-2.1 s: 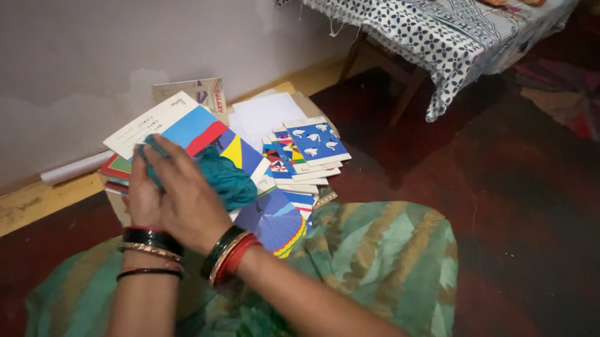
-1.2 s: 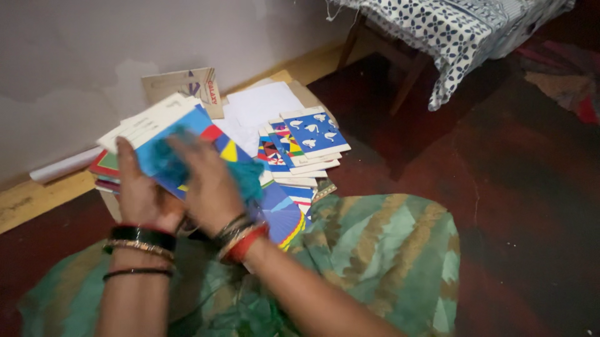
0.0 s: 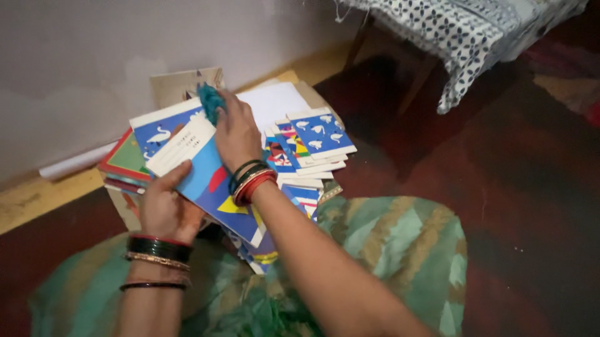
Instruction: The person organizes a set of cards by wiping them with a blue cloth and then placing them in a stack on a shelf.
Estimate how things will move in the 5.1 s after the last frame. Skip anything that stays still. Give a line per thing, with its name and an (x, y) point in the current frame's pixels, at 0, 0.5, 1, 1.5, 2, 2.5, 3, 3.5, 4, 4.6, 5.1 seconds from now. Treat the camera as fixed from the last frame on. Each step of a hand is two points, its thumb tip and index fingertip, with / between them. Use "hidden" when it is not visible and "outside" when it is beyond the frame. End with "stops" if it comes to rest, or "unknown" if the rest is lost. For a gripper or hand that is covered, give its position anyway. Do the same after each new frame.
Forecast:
teal cloth: (212, 103) (182, 107) (182, 112) (219, 75) (210, 167) (169, 174) (139, 181) (138, 181) (154, 181) (121, 211) (154, 187)
blue notebook with red and yellow geometric cover: (208, 178) (216, 171) (187, 144) (194, 90) (175, 145) (179, 196) (148, 206) (150, 207) (160, 201) (162, 204) (156, 204)
left hand: (186, 162)/(190, 135) (201, 171)/(205, 159) (158, 145)/(173, 129) (181, 138)/(158, 90) (143, 134)/(155, 124) (140, 201)/(157, 183) (104, 221)/(121, 194) (92, 220)/(119, 197) (98, 219)/(130, 198) (103, 220)/(133, 203) (97, 224)/(122, 196)
right hand: (221, 109)/(221, 85) (186, 103)/(177, 75) (181, 141)/(166, 98) (217, 83)/(231, 44) (217, 172)/(210, 140) (164, 182)/(164, 150) (157, 203)/(128, 175) (163, 205)/(132, 180) (179, 204)/(153, 179) (150, 244)/(120, 220) (176, 214)/(153, 190)

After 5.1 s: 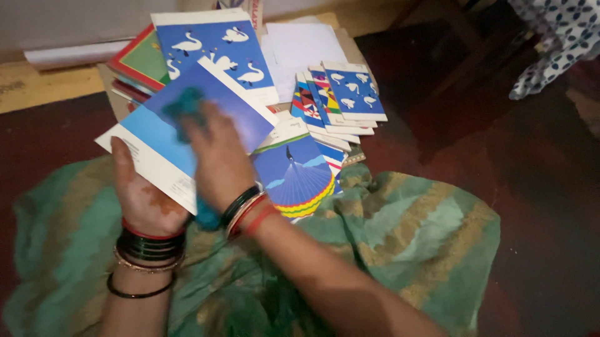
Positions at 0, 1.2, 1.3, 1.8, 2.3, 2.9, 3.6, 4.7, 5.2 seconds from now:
teal cloth: (186, 114) (149, 138) (125, 128) (218, 83) (234, 82) (242, 53) (260, 68) (278, 57) (169, 52)
blue notebook with red and yellow geometric cover: (186, 137) (193, 134) (190, 136) (206, 137) (212, 133) (210, 111) (209, 118) (218, 85) (232, 73)
left hand: (112, 143)/(146, 116) (120, 142)/(157, 124) (118, 146)/(148, 121) (216, 143)/(163, 94) (248, 185)/(214, 110) (217, 132)/(205, 91) (240, 139)/(222, 89) (225, 102)/(221, 72) (222, 120)/(202, 85)
right hand: (205, 153)/(184, 118) (175, 174)/(152, 145) (160, 164)/(128, 138) (231, 110)/(216, 75) (222, 103)/(221, 70) (226, 75)/(213, 45) (234, 94)/(233, 67) (270, 80)/(255, 51) (185, 77)/(158, 52)

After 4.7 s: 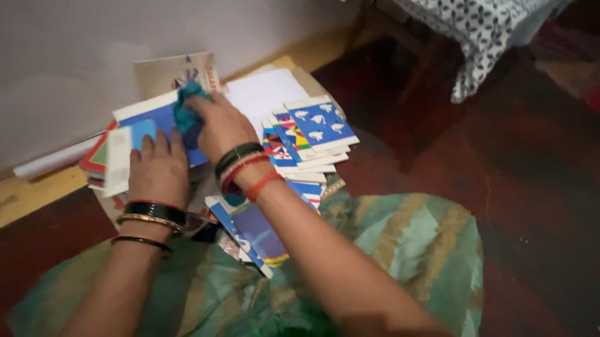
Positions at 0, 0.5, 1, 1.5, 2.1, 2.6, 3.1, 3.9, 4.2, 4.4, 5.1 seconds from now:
teal cloth: (189, 114) (115, 134) (137, 130) (171, 118) (178, 145) (200, 130) (151, 115) (222, 111) (264, 179) stops
blue notebook with red and yellow geometric cover: (164, 145) (176, 128) (170, 130) (172, 138) (173, 136) (167, 134) (166, 135) (168, 129) (151, 78) outside outside
left hand: (179, 157)/(168, 131) (179, 174)/(152, 148) (163, 166)/(147, 148) (174, 171)/(150, 142) (171, 171)/(147, 147) (169, 167)/(149, 139) (186, 175)/(148, 142) (166, 160)/(151, 137) (126, 95)/(129, 94) (72, 4)/outside outside
right hand: (209, 129)/(187, 107) (142, 142)/(111, 127) (180, 146)/(145, 134) (195, 123)/(179, 111) (208, 161)/(188, 151) (225, 143)/(207, 131) (163, 144)/(149, 126) (225, 113)/(226, 110) (180, 90)/(167, 56) outside outside

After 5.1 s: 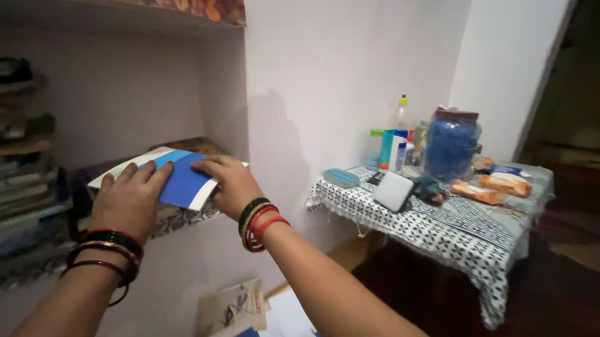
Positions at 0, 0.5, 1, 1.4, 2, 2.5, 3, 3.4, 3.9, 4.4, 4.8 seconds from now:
blue notebook with red and yellow geometric cover: (167, 176) (181, 148) (176, 145) (186, 150) hidden hidden hidden hidden hidden hidden hidden
blue notebook with white swans: (220, 316) (220, 316) (220, 316) (220, 316) (220, 316) (220, 316) outside outside outside outside outside
left hand: (153, 189)/(168, 160) (162, 167)/(171, 157) (160, 171)/(164, 159) (184, 177)/(177, 160) (239, 292)/(240, 278) outside outside/(253, 329) outside outside outside outside
right hand: (215, 187)/(195, 165) (194, 163)/(193, 156) (192, 167)/(187, 153) (192, 174)/(191, 159) (245, 295)/(246, 284) outside (298, 333)/(296, 328) outside/(265, 335) outside outside/(262, 333) outside

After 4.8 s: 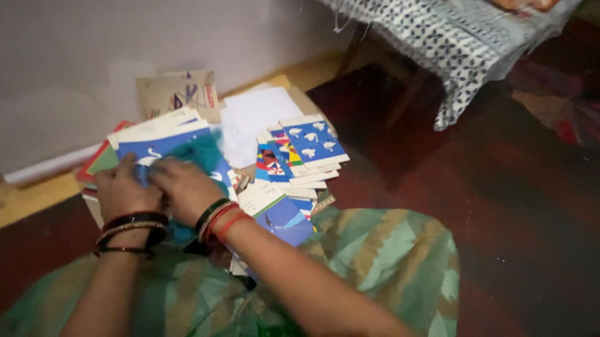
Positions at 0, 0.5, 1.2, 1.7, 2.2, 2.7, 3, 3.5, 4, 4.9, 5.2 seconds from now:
teal cloth: (195, 159) (174, 137) (138, 246) outside outside (139, 310) (159, 319) (155, 312) (140, 307) (107, 315) (104, 312)
blue notebook with white swans: (171, 168) (168, 160) (106, 251) outside outside outside outside outside outside (74, 336) outside
left hand: (154, 181)/(132, 156) (161, 180)/(142, 160) (79, 254)/(69, 238) (14, 329)/(12, 313) (73, 327)/(45, 297) (92, 328)/(56, 301) (95, 325)/(59, 295) (94, 319)/(59, 289) (92, 322)/(55, 292) (75, 302)/(53, 270) (77, 313)/(54, 277)
right hand: (173, 186)/(159, 168) (154, 172)/(136, 156) (120, 267)/(73, 243) (60, 327)/(18, 298) (97, 315)/(68, 289) (100, 310)/(78, 284) outside/(106, 323) outside/(107, 314) (95, 326)/(73, 296) (66, 278)/(51, 259) (80, 274)/(67, 255)

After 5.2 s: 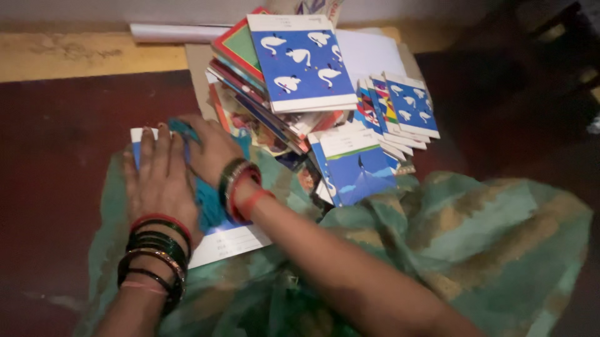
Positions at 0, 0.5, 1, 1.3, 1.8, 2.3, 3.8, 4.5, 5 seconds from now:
teal cloth: (208, 183) (218, 190) (243, 201) (260, 110) (246, 183) (239, 205) (337, 83) (325, 85) (295, 88)
blue notebook with white swans: (199, 195) (208, 204) (205, 182) (248, 124) (233, 168) (227, 182) (330, 121) (290, 83) (289, 86)
left hand: (183, 172)/(174, 130) (198, 180)/(180, 145) (200, 153)/(152, 114) (202, 69)/(211, 49) (185, 219)/(217, 211) (185, 166)/(186, 139) (303, 83)/(306, 47) (281, 101)/(268, 51) (283, 103)/(273, 59)
right hand: (189, 139)/(182, 116) (208, 149)/(195, 127) (239, 161)/(221, 128) (264, 65)/(263, 29) (225, 127)/(227, 102) (236, 201)/(205, 165) (334, 99)/(353, 39) (315, 84)/(317, 52) (290, 77)/(276, 42)

